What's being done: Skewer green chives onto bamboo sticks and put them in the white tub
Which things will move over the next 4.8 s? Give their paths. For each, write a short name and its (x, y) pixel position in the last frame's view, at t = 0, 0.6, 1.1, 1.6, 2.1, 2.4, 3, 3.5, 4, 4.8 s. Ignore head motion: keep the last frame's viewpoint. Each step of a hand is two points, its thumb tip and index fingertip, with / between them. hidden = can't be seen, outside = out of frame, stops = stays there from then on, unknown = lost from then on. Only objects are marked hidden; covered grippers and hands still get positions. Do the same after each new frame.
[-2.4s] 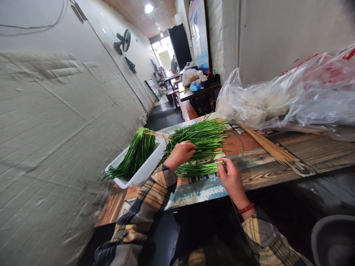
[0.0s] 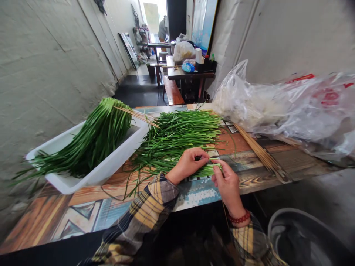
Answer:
left hand: (209, 159)/(210, 162) (207, 159)/(210, 161) (208, 160)/(210, 162) (208, 161)/(211, 164) (207, 162)/(212, 166) (194, 147)/(199, 147) (194, 154)/(194, 156) (201, 160)/(200, 161) (205, 157)/(208, 157) (207, 158)/(208, 160)

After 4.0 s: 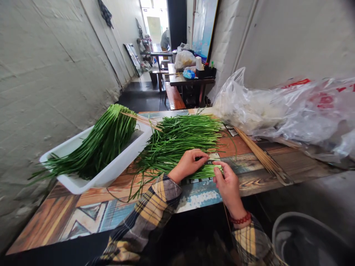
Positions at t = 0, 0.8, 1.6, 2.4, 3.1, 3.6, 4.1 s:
left hand: (207, 159)/(210, 160) (208, 160)/(210, 162) (209, 160)/(211, 163) (208, 161)/(212, 163) (208, 162)/(210, 165) (209, 163)/(212, 167) (200, 154)/(205, 154)

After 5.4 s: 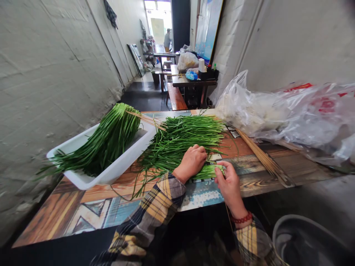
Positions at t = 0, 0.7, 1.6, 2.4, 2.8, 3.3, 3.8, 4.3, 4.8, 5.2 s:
left hand: (206, 158)/(205, 162) (212, 159)/(213, 162) (212, 162)/(214, 165) (199, 151)/(202, 152) (198, 156)/(198, 157) (197, 152)/(200, 153) (197, 153)/(201, 153) (199, 153)/(201, 153) (196, 150)/(197, 151) (199, 152)/(203, 150)

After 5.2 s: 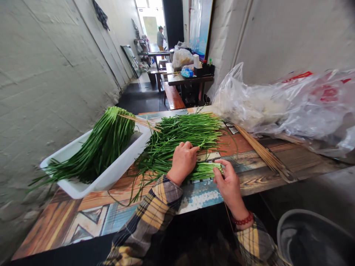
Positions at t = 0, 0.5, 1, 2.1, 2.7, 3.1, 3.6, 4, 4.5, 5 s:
single green chive stalk: (201, 149) (202, 148) (211, 159) (212, 161) (213, 163) hidden hidden hidden hidden hidden
left hand: (196, 152)/(200, 150) (202, 154)/(202, 148) (207, 159)/(213, 159) (209, 161)/(211, 166) (212, 164)/(212, 167) (213, 166)/(210, 173) (212, 166)/(210, 172) (211, 165)/(208, 171) stops
right hand: (215, 168)/(215, 163) (215, 168)/(215, 163) (215, 168)/(213, 163) (215, 169)/(217, 157) (215, 169)/(221, 154) (224, 165)/(224, 154) (220, 158)/(227, 145) (225, 151)/(223, 144) (231, 150)/(230, 137) (222, 157)/(219, 151)

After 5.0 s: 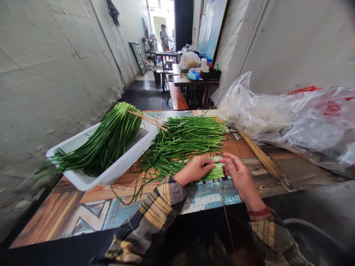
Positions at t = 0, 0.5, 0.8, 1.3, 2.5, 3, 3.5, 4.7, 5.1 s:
single green chive stalk: hidden hidden hidden (211, 157) (216, 161) (212, 162) (216, 161) stops
left hand: (215, 166)/(211, 172) (203, 152)/(206, 152) (200, 155)/(201, 155) (206, 158)/(208, 159) (212, 160)/(213, 163) (205, 155)/(205, 159) (212, 160)/(214, 162) stops
right hand: (227, 161)/(224, 154) (217, 164)/(214, 165) (219, 164)/(214, 165) (218, 165)/(215, 164) (218, 166)/(216, 164) (218, 167)/(216, 165) (219, 167)/(216, 164) (218, 167)/(215, 167) (218, 167)/(214, 167)

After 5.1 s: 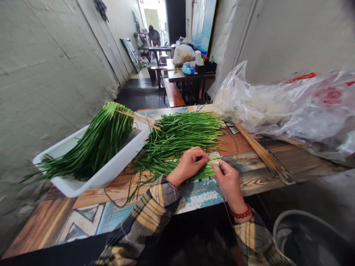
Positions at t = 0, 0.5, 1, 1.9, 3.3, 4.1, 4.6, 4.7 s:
left hand: (209, 159)/(209, 163) (208, 159)/(209, 162) (209, 160)/(208, 164) (208, 160)/(207, 165) (191, 143)/(191, 146) (208, 160)/(211, 162) stops
right hand: (213, 164)/(210, 164) (213, 165)/(210, 163) (213, 165)/(210, 164) (212, 165)/(214, 153) (212, 165)/(211, 157) stops

